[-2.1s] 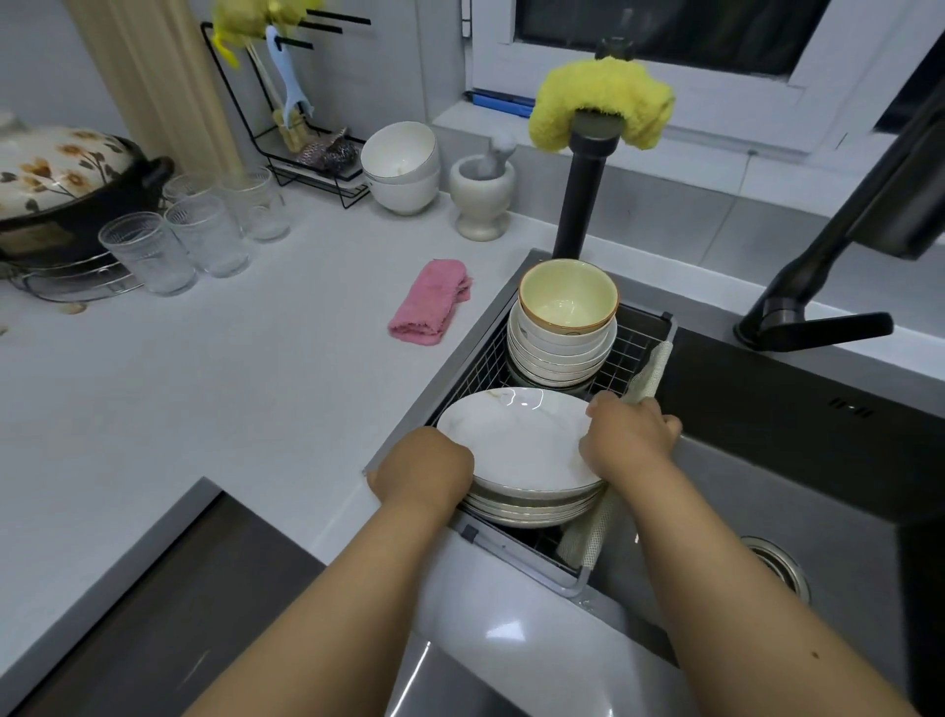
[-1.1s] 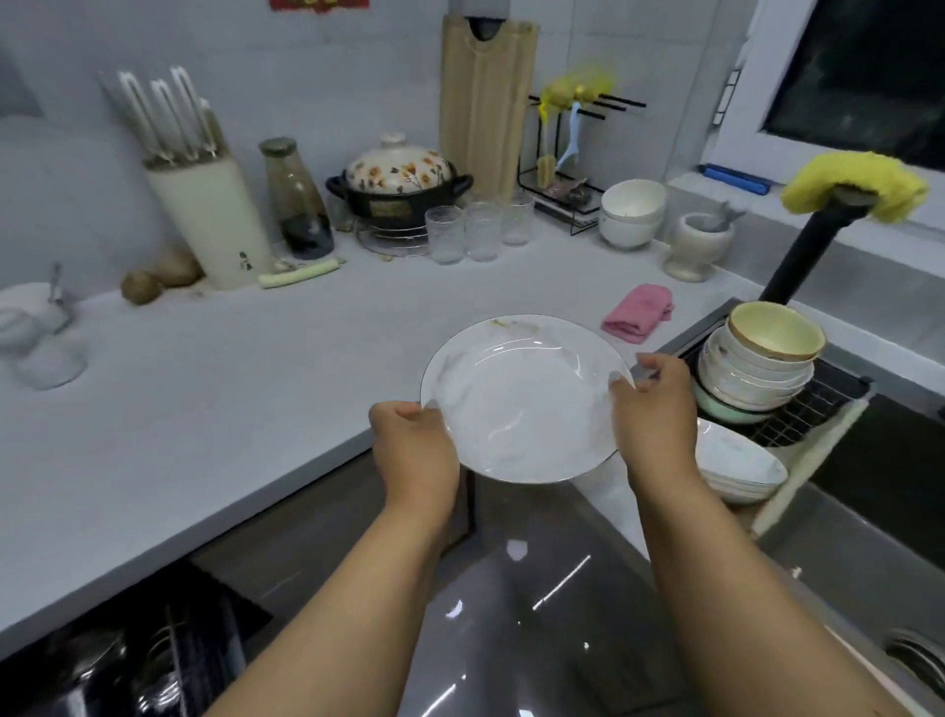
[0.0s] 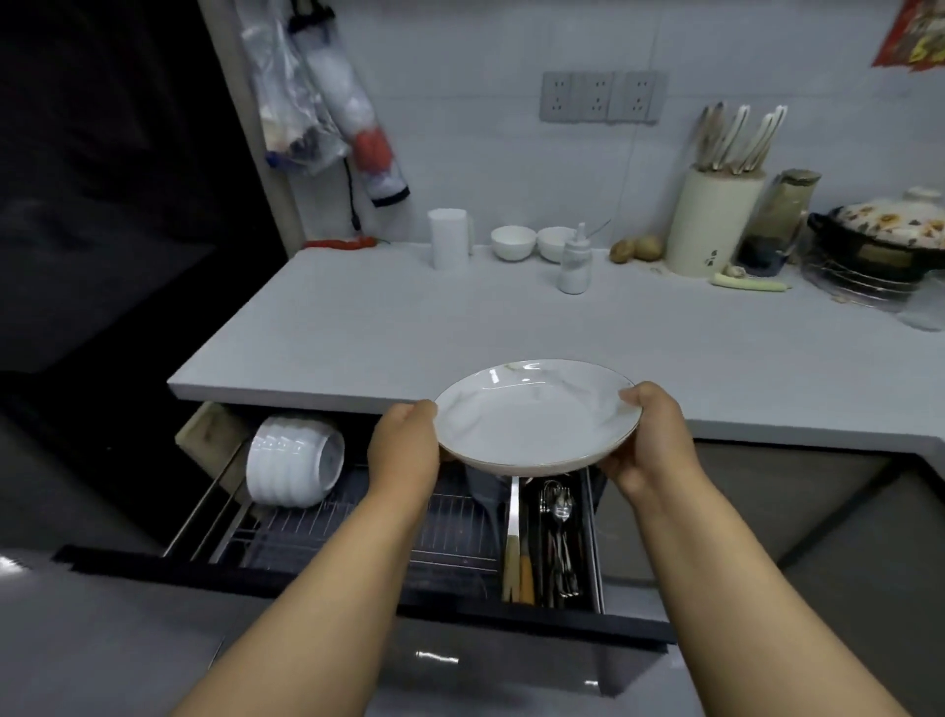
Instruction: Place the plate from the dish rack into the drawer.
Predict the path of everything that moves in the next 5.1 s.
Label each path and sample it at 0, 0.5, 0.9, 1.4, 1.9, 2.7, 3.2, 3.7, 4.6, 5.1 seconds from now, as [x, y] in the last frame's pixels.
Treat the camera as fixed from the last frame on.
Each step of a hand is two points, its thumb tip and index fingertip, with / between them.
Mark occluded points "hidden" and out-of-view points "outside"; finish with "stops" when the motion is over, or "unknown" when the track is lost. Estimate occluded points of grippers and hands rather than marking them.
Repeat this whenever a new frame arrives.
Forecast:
white gold-rimmed plate: [536, 415] [409, 447] [364, 476] [349, 481] [342, 466] [325, 470] stops
left hand: [431, 413]/[438, 424] [308, 424]/[304, 428] [281, 441]/[249, 433] [253, 487]/[216, 468] [258, 495]/[220, 477] [257, 498]/[217, 477] [282, 469]/[262, 443] [416, 405]/[412, 377] outside outside
right hand: [617, 396]/[601, 390] [457, 405]/[450, 404] [398, 427]/[392, 429] [345, 454]/[359, 455] [321, 435]/[343, 438] [302, 437]/[337, 438] [339, 377]/[363, 365] [516, 337]/[534, 321] outside outside

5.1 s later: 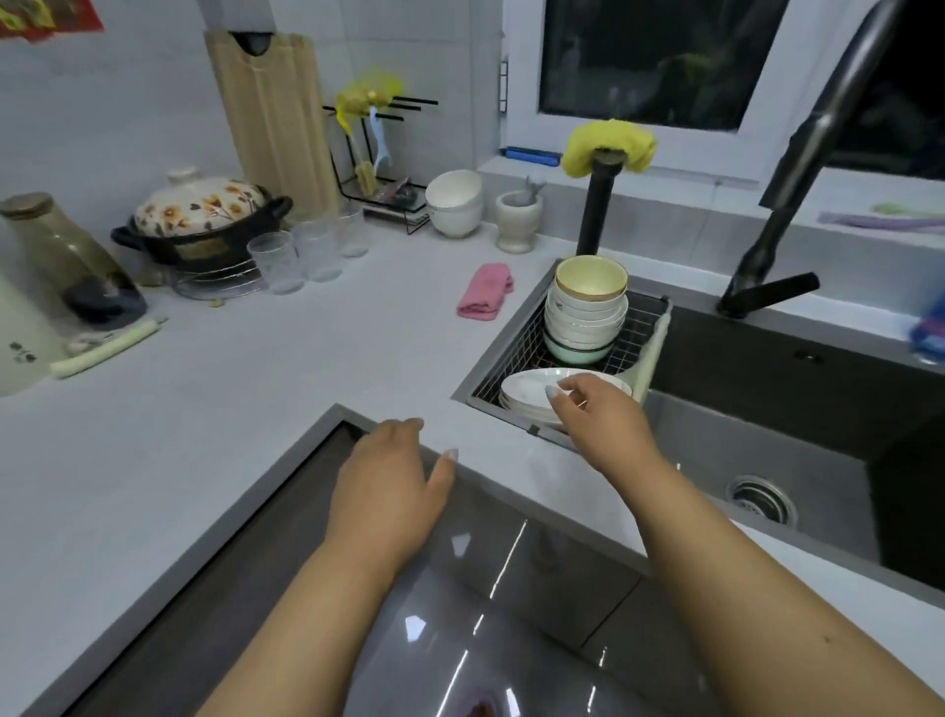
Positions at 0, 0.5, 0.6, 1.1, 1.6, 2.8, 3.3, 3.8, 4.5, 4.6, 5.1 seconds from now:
white gold-rimmed plate: [543, 389] [554, 378] [554, 378] [545, 376] [546, 362] outside hidden hidden outside outside outside
left hand: [449, 441]/[417, 406] [484, 411]/[461, 383] [494, 433]/[469, 396] [507, 452]/[474, 405] [508, 355]/[518, 373] outside unknown
right hand: [551, 384]/[558, 381] [562, 412]/[563, 426] [561, 411]/[561, 424] [563, 386]/[566, 402] [573, 359]/[583, 379] [178, 619]/[157, 615] outside unknown

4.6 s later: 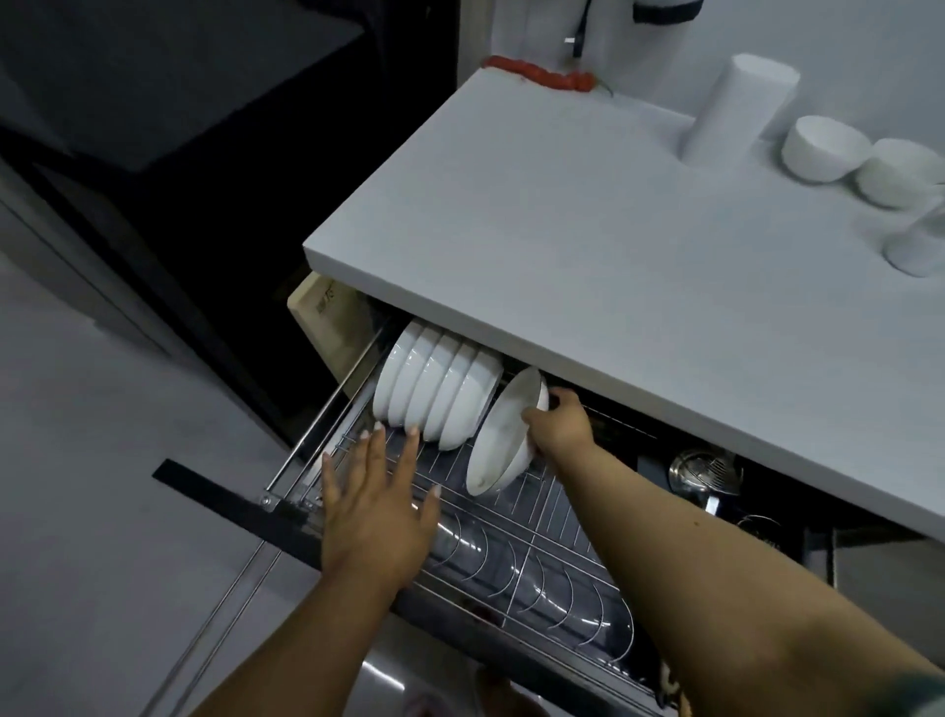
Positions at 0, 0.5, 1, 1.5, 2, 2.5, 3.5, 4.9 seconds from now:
white gold-rimmed plate: [506, 432] [494, 420] [486, 415] [490, 406] stops
left hand: [435, 481]/[407, 415] [431, 494]/[403, 439] [428, 495]/[398, 443] [432, 476]/[413, 439] [641, 506]/[619, 489] outside outside outside
right hand: [525, 411]/[546, 392] [496, 378]/[506, 392] [485, 373]/[502, 392] [548, 379]/[579, 342] outside outside unknown

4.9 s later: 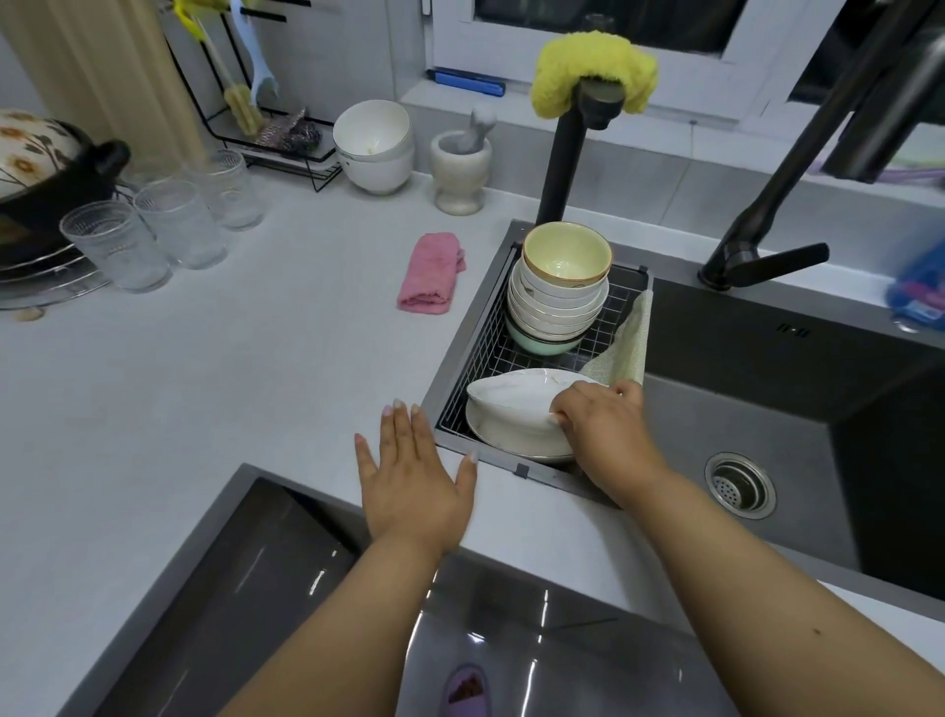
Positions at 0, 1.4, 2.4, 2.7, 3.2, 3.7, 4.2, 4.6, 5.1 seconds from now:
white gold-rimmed plate: [529, 402] [483, 531] hidden hidden hidden hidden hidden hidden hidden
left hand: [467, 447]/[410, 402] [352, 616]/[393, 567] unknown
right hand: [565, 420]/[563, 427] [633, 494]/[602, 447] unknown

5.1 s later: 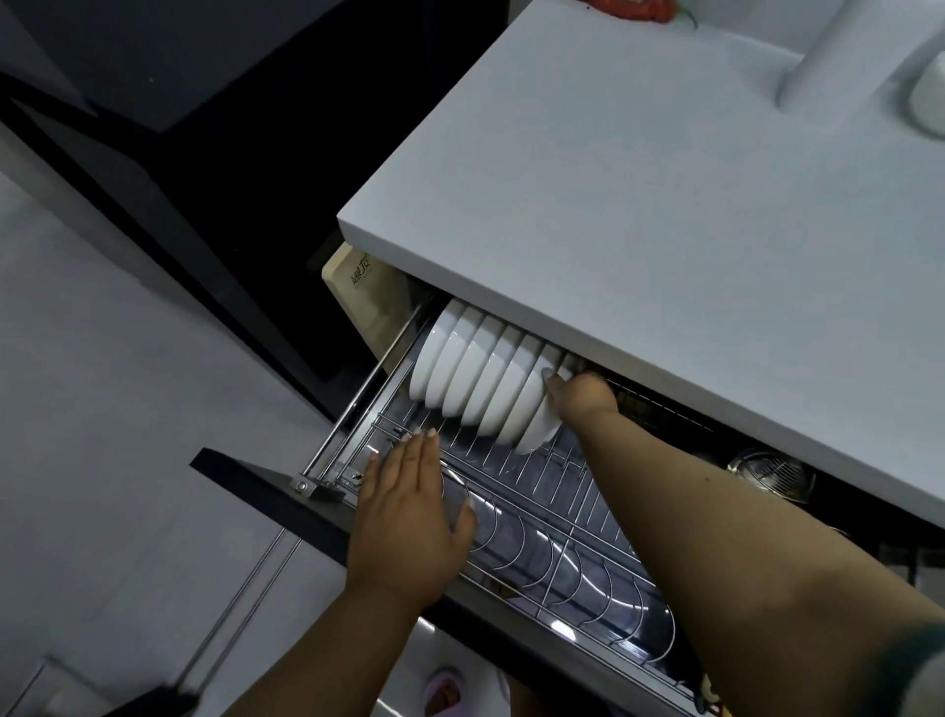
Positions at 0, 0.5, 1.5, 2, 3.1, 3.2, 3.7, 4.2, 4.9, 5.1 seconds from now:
left hand: [469, 495]/[430, 425] [477, 483]/[436, 418] [895, 688]/[856, 572] outside outside outside outside outside unknown
right hand: [548, 367]/[566, 390] [610, 399]/[639, 391] outside unknown

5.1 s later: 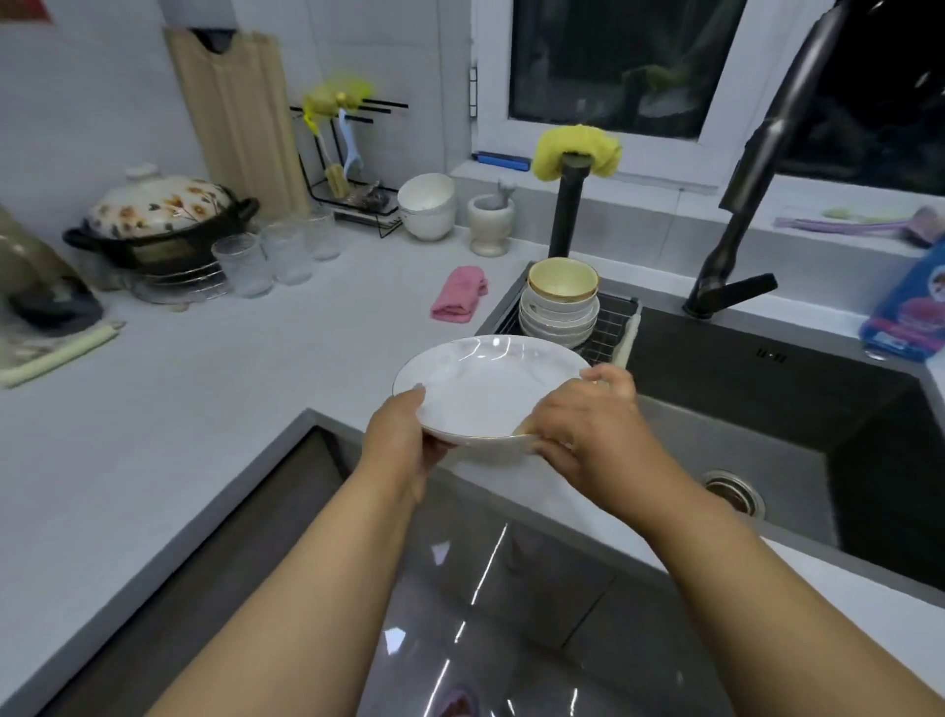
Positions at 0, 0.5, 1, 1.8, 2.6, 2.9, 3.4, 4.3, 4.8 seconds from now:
white gold-rimmed plate: [492, 387] [288, 552] outside outside outside outside outside outside outside
left hand: [424, 389]/[437, 388] [117, 615]/[172, 594] unknown
right hand: [522, 443]/[520, 439] [376, 483]/[397, 439] outside unknown

